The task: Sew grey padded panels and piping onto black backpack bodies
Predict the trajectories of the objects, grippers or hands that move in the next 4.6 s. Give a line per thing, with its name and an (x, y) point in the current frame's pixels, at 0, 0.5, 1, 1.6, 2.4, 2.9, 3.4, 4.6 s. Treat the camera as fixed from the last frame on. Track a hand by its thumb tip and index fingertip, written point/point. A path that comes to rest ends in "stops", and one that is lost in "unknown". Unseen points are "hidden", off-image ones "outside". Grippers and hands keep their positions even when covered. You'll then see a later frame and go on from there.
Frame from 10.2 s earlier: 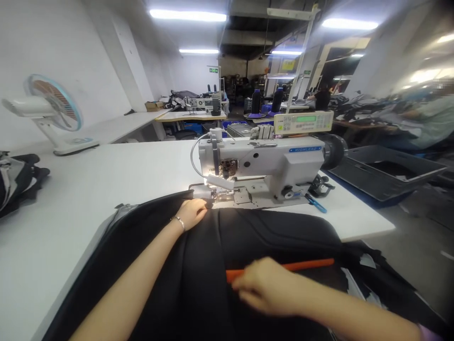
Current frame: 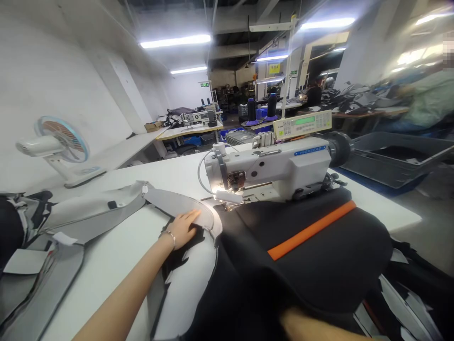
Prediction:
black fabric body with orange stripe and grey-backed panels: (264, 260) (267, 262) (268, 260) (267, 255) (254, 256) (247, 259) (238, 258) (269, 256)
left hand: (193, 228)/(199, 212) (191, 233)/(197, 214) (213, 223)/(222, 217) (202, 206)/(204, 206) (152, 229)/(158, 212) (132, 273)/(148, 267) outside/(105, 315) (190, 235)/(192, 214)

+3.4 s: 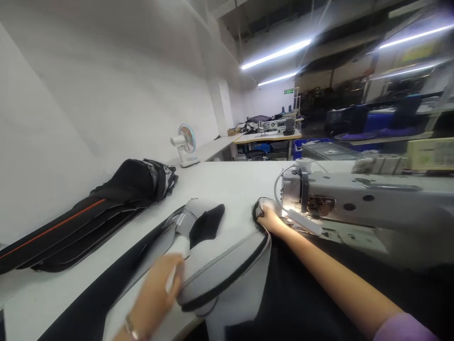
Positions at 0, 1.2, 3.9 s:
black fabric body with orange stripe and grey-backed panels: (298, 303) (354, 339) (342, 327)
left hand: (177, 281)/(186, 265) (253, 244)/(257, 224) (284, 227)/(278, 233)
right hand: (254, 209)/(256, 212) (242, 238)/(235, 233) (295, 252)/(286, 243)

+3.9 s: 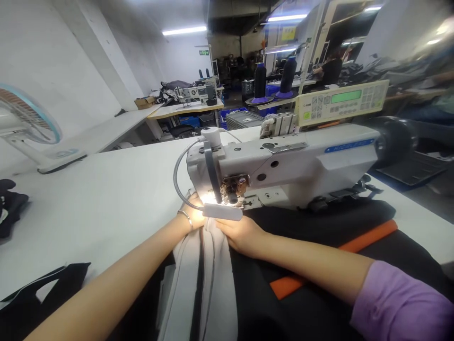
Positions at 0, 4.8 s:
right hand: (224, 237)/(214, 230) (228, 227)/(231, 219)

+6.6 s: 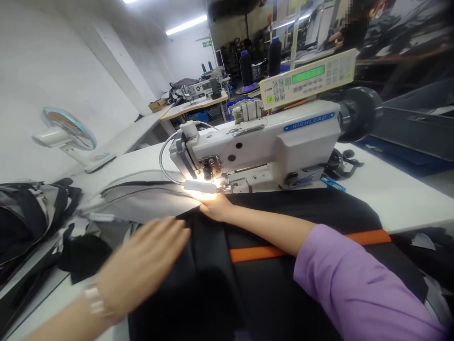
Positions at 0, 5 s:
black fabric body with orange stripe and grey-backed panels: (227, 258) (198, 262)
right hand: (202, 206)/(202, 208) (208, 210)/(213, 205)

